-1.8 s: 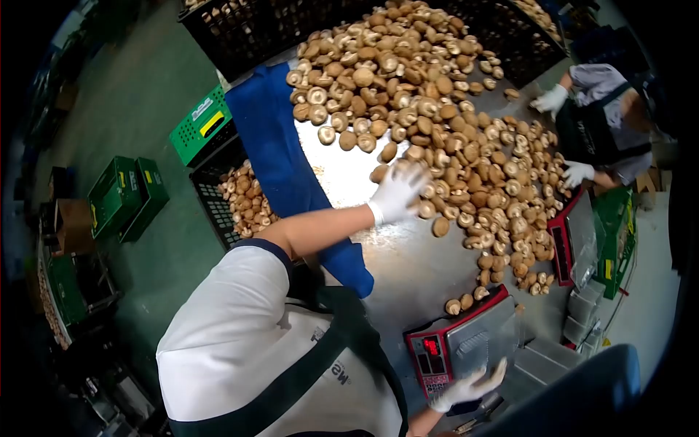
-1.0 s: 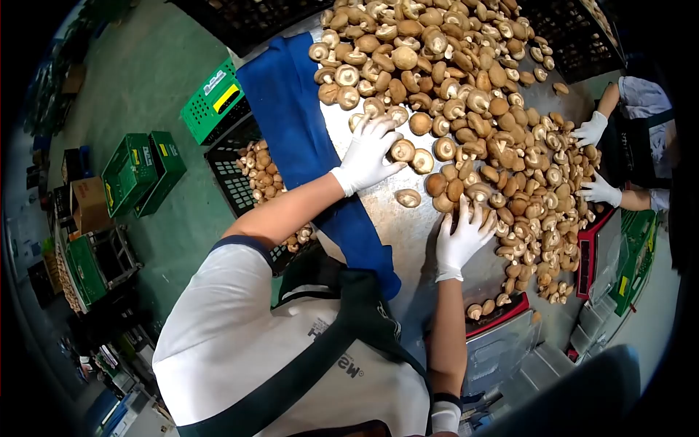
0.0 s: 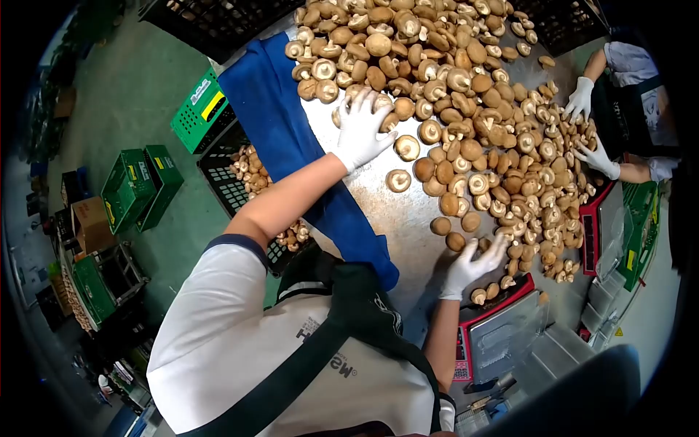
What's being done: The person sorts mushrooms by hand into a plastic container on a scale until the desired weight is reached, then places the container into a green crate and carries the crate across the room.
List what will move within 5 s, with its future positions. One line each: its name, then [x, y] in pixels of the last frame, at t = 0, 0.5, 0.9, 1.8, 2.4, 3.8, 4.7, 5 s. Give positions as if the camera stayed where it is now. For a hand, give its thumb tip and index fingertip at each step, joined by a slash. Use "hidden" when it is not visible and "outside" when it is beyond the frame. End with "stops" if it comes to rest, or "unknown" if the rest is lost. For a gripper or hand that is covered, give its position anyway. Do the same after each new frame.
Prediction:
single shiitake mushroom: [407, 147] [419, 161] [421, 161] [297, 220] hidden hidden hidden hidden
handful of shiitake mushrooms: hidden hidden hidden [456, 249] [469, 235] [515, 274] [494, 338] [495, 341]
left hand: [393, 132]/[391, 107] [416, 174]/[416, 151] [421, 180]/[425, 155] [301, 231]/[312, 215] [383, 191]/[384, 126] [532, 290]/[547, 272] [492, 365]/[527, 353] [488, 289]/[515, 273]
right hand: [474, 240]/[500, 232] [449, 244]/[467, 230] [469, 231]/[486, 221] [423, 271]/[454, 256] [448, 230]/[498, 237] [514, 302]/[540, 306] [520, 365]/[531, 362] [524, 388]/[529, 381]

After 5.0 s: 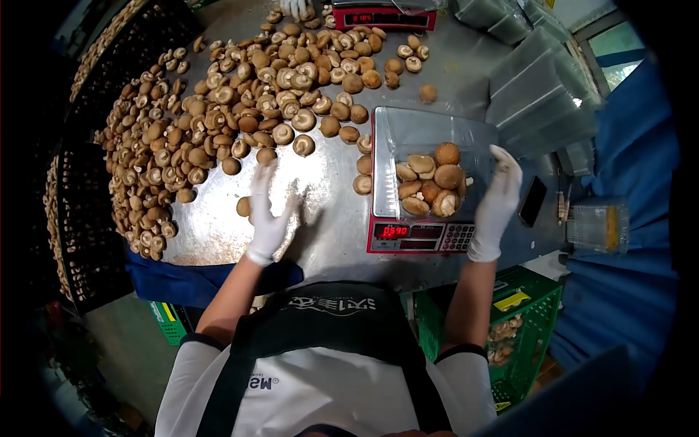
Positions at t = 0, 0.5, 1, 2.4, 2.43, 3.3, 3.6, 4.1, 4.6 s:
clear plastic clamshell container: [431, 177] [431, 177] [431, 177] [431, 177] [431, 177] [431, 177] [431, 177] [437, 179] [412, 170]
left hand: [292, 193]/[275, 160] [242, 223]/[228, 203] [242, 224]/[225, 205] [439, 208]/[452, 163] [439, 210]/[453, 164] [294, 182]/[274, 160] [325, 144]/[316, 125] [426, 139]/[424, 113] [388, 201]/[387, 201]
right hand: [498, 163]/[494, 150] [504, 185]/[508, 168] [459, 168]/[460, 154] [457, 203]/[462, 183] [454, 203]/[461, 184] [510, 239]/[517, 224] [513, 245]/[519, 229] [519, 229]/[511, 210] [466, 215]/[474, 196]

